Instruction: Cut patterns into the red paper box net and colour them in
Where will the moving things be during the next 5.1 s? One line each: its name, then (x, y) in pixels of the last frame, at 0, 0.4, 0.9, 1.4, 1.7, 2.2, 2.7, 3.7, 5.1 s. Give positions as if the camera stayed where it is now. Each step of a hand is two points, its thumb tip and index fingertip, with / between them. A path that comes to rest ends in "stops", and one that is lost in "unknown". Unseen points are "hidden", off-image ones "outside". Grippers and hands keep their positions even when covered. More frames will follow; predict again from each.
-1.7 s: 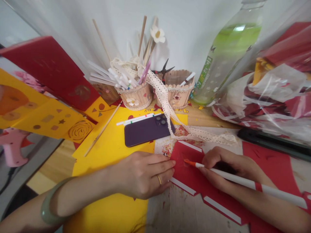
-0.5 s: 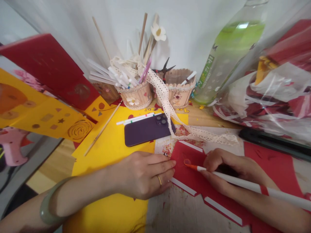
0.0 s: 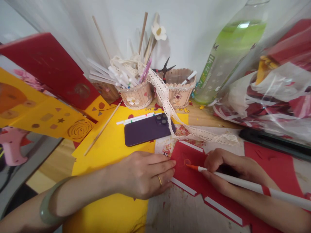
white marker pen with orange tip: (252, 186) (253, 187) (255, 187) (258, 185) (256, 187) (259, 187) (259, 186) (267, 173) (243, 176)
left hand: (173, 184)/(175, 172) (173, 184)/(174, 173) (173, 184)/(175, 173) (173, 184)/(174, 174) (173, 183)/(174, 173) (173, 182)/(175, 172) (172, 183)/(175, 173) (174, 183)/(175, 173) (170, 162)/(176, 156)
right hand: (201, 170)/(211, 178) (202, 170)/(212, 181) (203, 170)/(216, 181) (207, 166)/(218, 177) (206, 170)/(218, 183) (205, 169)/(219, 181) (208, 168)/(219, 178) (211, 156)/(223, 164) (202, 158)/(209, 165)

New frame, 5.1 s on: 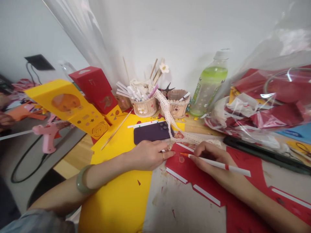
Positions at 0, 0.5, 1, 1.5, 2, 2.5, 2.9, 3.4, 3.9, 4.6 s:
white marker pen with orange tip: (218, 165) (214, 165) (219, 166) (215, 164) (215, 164) (225, 165) (222, 167) (222, 164) (224, 166) (226, 168)
right hand: (191, 153)/(196, 160) (189, 155)/(194, 161) (191, 156)/(198, 164) (188, 155)/(194, 160) (189, 154)/(194, 160) (195, 153)/(203, 160) (194, 157)/(201, 164) (196, 153)/(201, 161) (197, 155)/(203, 163) (196, 158)/(204, 165)

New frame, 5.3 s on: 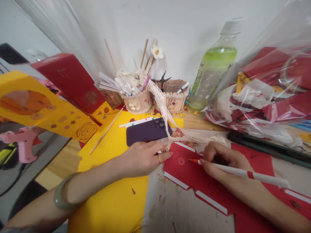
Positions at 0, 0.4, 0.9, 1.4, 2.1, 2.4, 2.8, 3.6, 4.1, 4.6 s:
right hand: (201, 159)/(213, 167) (199, 160)/(209, 168) (201, 160)/(214, 167) (199, 161)/(210, 168) (199, 164)/(211, 170) (200, 164)/(215, 172) (200, 166)/(215, 173) (197, 164)/(209, 171) (198, 166)/(213, 173) (198, 167)/(212, 175)

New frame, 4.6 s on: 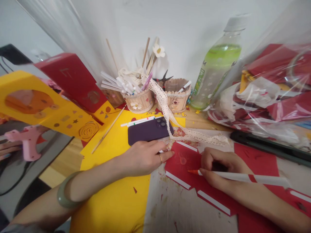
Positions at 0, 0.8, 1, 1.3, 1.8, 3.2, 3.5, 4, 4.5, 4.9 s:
white marker pen with orange tip: (240, 177) (236, 174) (231, 175) (231, 176) (231, 173) (222, 174) (224, 174) (226, 174) (223, 175) (232, 172)
right hand: (200, 166)/(214, 175) (196, 164)/(208, 173) (193, 165)/(204, 175) (192, 166)/(206, 177) (194, 163)/(204, 172) (190, 165)/(197, 174) (191, 164)/(197, 172) (193, 163)/(199, 171) (190, 167)/(197, 174) (195, 161)/(202, 167)

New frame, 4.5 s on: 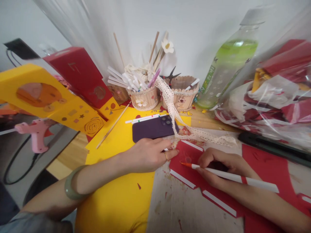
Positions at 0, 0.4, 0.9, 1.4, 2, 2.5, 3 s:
white marker pen with orange tip: (231, 177) (242, 174) (226, 171) (240, 174) (227, 171) (240, 173) (234, 172)
right hand: (196, 166)/(203, 174) (202, 160)/(208, 168) (195, 161)/(199, 168) (201, 160)/(207, 168) (195, 160)/(199, 168) (202, 158)/(208, 165) (198, 158)/(203, 165)

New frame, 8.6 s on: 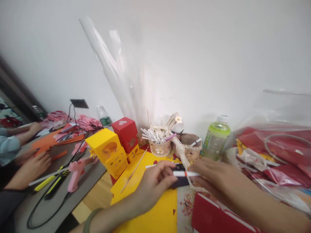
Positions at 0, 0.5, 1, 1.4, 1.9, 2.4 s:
white marker pen with orange tip: (190, 173) (177, 141) (172, 134) hidden hidden hidden
left hand: (173, 174)/(174, 170) (156, 139)/(163, 134) (151, 148)/(149, 141) (169, 148)/(165, 132) (165, 155)/(170, 144) (160, 132)/(159, 127)
right hand: (190, 174)/(192, 179) (174, 140)/(172, 143) (171, 137)/(171, 134) (170, 138)/(170, 135) (162, 135)/(161, 132) (163, 135)/(161, 130)

